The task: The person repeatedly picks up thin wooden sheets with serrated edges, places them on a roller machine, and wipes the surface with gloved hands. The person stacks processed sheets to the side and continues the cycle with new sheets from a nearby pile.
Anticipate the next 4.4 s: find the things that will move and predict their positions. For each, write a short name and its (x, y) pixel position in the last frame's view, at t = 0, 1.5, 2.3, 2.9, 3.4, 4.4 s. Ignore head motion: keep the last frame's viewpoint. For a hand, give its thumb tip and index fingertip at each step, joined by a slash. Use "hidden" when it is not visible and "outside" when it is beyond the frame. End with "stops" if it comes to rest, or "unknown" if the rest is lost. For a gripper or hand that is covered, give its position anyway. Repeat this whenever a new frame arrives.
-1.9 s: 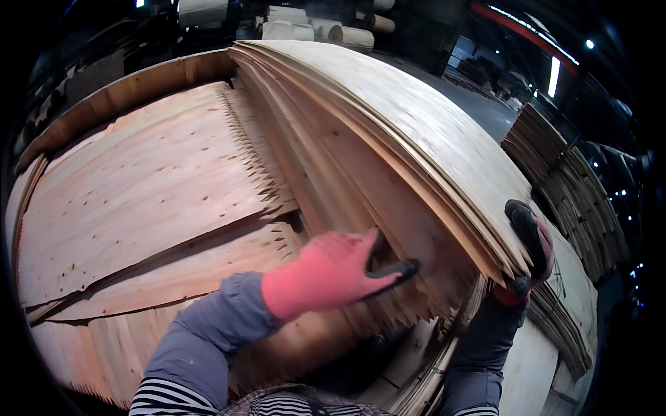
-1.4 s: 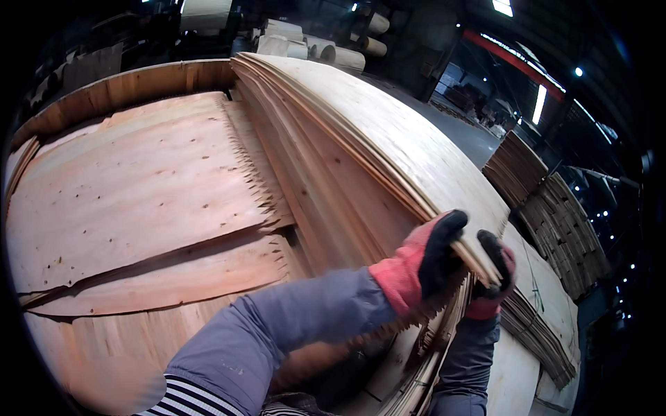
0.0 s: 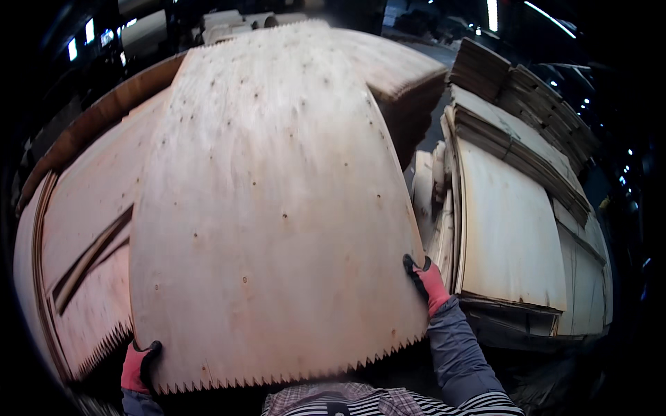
pale knotted serrated veneer sheet: (276, 198) (273, 180) (468, 230) hidden hidden hidden
left hand: (157, 344)/(153, 336) (161, 309)/(171, 306) (357, 322)/(359, 312) (557, 395)/(550, 389) unknown
right hand: (409, 265)/(411, 261) (399, 240)/(395, 244) (531, 320)/(525, 315) unknown

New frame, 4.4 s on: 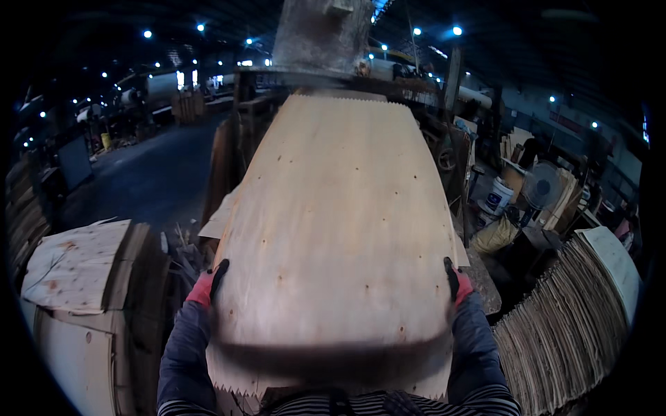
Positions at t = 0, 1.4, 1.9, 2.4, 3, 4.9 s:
pale knotted serrated veneer sheet: (338, 218) (252, 205) (287, 173) (319, 151) (263, 158) hidden
tan speckled serrated veneer sheet: hidden hidden (301, 295) (301, 295) (301, 208) (309, 142)
pale streaked serrated veneer sheet: hidden hidden hidden hidden (247, 219) (284, 194)
left hand: (228, 266)/(224, 273) (247, 276)/(247, 279) (235, 281)/(241, 279) (242, 288)/(241, 289) (272, 251)/(266, 227) (245, 290)/(247, 285)
right hand: (450, 261)/(444, 272) (345, 287)/(361, 268) (335, 274)/(350, 258) (334, 217)/(348, 205) (343, 334)/(350, 310) (363, 308)/(371, 291)

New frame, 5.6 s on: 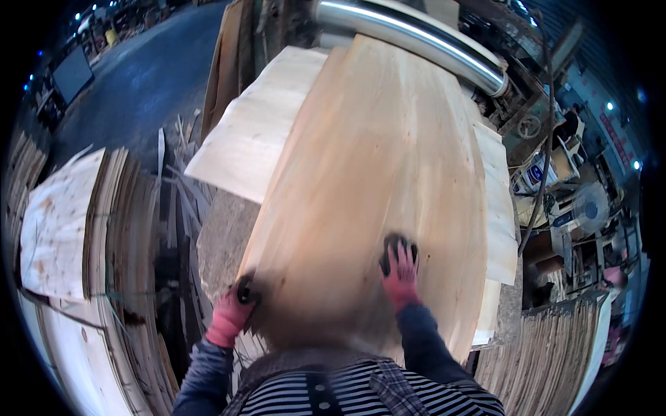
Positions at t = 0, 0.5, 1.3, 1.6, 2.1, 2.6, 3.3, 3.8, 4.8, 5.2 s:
tan serrated veneer sheet: (359, 213) (303, 294) (395, 116) (371, 84) (371, 84) hidden hidden hidden hidden hidden
pale serrated veneer sheet: hidden (349, 233) (349, 233) (349, 233) (268, 291) (332, 158) (282, 101) (282, 101) hidden hidden
golden serrated veneer sheet: hidden hidden hidden hidden (227, 268) (227, 268) (306, 232) (280, 272) (407, 133) (407, 133)
pale pink knotted veneer sheet: hidden hidden hidden hidden hidden hidden (249, 235) (249, 235) (249, 235) (374, 256)
left hand: (258, 299)/(248, 277) (286, 346)/(289, 329) (250, 298)/(230, 275) (243, 302)/(235, 277) (279, 394)/(284, 346) (266, 314)/(249, 283) (269, 288)/(268, 274) (234, 314)/(253, 302) (247, 284)/(253, 285) (246, 274)/(259, 271)
right hand: (381, 266)/(391, 245) (405, 388)/(420, 374) (399, 207)/(408, 192) (372, 300)/(380, 280) (379, 385)/(400, 368) (413, 292)/(427, 268) (361, 312)/(378, 285) (392, 394)/(416, 381) outside/(144, 411) outside

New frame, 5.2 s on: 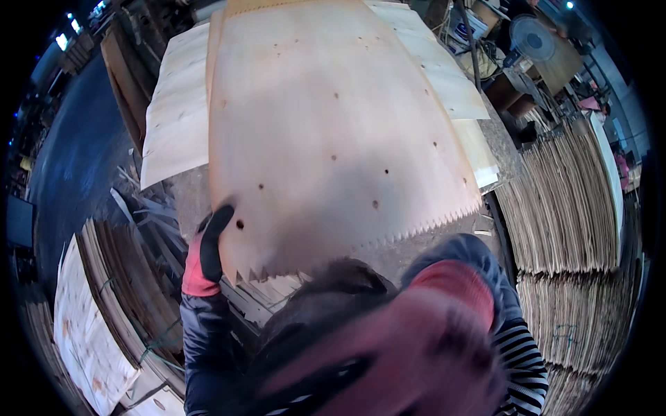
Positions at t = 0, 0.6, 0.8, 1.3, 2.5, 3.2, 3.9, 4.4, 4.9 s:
pale pink knotted veneer sheet: (328, 130) (313, 69) (304, 39) (326, 0) hidden hidden hidden hidden hidden
orange serrated veneer sheet: hidden (234, 160) (234, 160) (234, 160) (344, 24) (194, 8) (194, 8) hidden hidden
cream serrated veneer sheet: hidden hidden hidden hidden (347, 206) (347, 206) (299, 122) (303, 59) (294, 17)
left hand: (224, 216)/(237, 209) (244, 237)/(225, 218) (254, 241)/(225, 231) (229, 242)/(227, 237) (218, 227)/(217, 213) (260, 252)/(236, 231) (273, 230)/(243, 213) (271, 231)/(256, 217) (280, 252)/(243, 235)
right hand: outside (391, 206)/(388, 173) (352, 145)/(347, 118) (306, 125)/(309, 100) (371, 161)/(361, 137) (359, 182)/(357, 152) (371, 217)/(388, 187) (344, 142)/(359, 119) (315, 72)/(330, 54)

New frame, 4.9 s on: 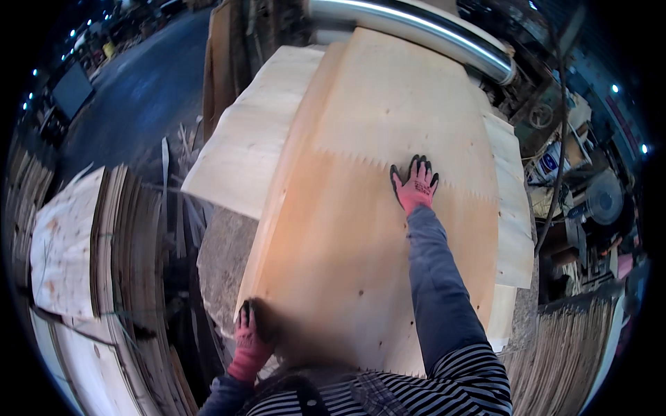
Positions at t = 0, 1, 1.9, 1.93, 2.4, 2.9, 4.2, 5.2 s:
orange serrated veneer sheet: (354, 250) (331, 322) (378, 105) (365, 89) (365, 89) (365, 89) hidden hidden
cream serrated veneer sheet: hidden (343, 261) (343, 261) (343, 261) (323, 268) (247, 308) (288, 93) hidden
salmon serrated veneer sheet: hidden hidden hidden hidden (254, 270) hidden (218, 365) (398, 99)
left hand: (277, 332)/(252, 304) (299, 384)/(308, 360) (262, 323)/(243, 298) (262, 322)/(245, 299) (278, 333)/(285, 321) (239, 338)/(253, 318) (304, 368)/(303, 341) (268, 303)/(247, 276)
right hand: (394, 175)/(417, 161) (373, 398)/(389, 382) (394, 212)/(405, 192) (391, 215)/(403, 194) (369, 375)/(389, 350) (391, 394)/(409, 378) (391, 380)/(406, 367) (379, 205)/(390, 184)

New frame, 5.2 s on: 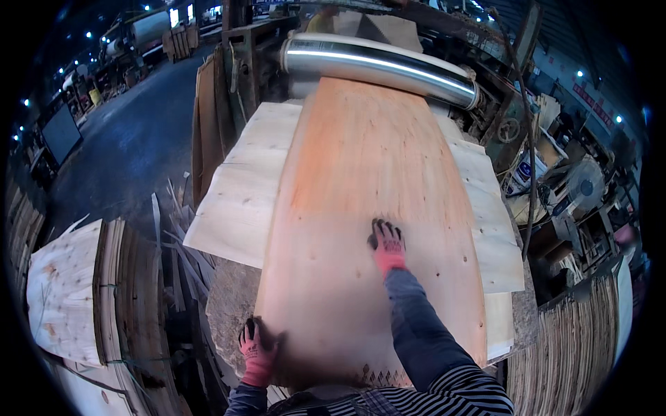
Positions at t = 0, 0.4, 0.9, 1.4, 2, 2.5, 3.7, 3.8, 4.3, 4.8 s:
salmon serrated veneer sheet: (375, 151) (330, 139) (330, 139) hidden hidden hidden hidden hidden hidden hidden
pale pink knotted veneer sheet: (349, 286) (373, 250) (342, 303) (377, 161) (376, 122) (376, 122) hidden hidden hidden hidden
tan speckled serrated veneer sheet: hidden (231, 323) (231, 323) (231, 323) (231, 323) (341, 314) (340, 138) (340, 138) (340, 138) hidden
cream speckled serrated veneer sheet: hidden hidden hidden hidden hidden hidden (358, 256) (358, 256) (376, 266) (362, 209)
left hand: (277, 343)/(254, 320) (301, 358)/(302, 334) (283, 399)/(280, 349) (286, 349)/(259, 325) (286, 324)/(286, 310) (250, 319)/(248, 307) (261, 341)/(242, 322) (260, 337)/(242, 320) (307, 373)/(307, 350) (262, 302)/(250, 285)
right hand: (369, 243)/(377, 222) (370, 390)/(380, 362) (377, 406)/(386, 387) (358, 263)/(367, 240) (371, 349)/(389, 327) (325, 404)/(343, 374) (387, 305)/(409, 285) (373, 328)/(395, 308) (364, 410)/(373, 388) (380, 335)/(385, 311)

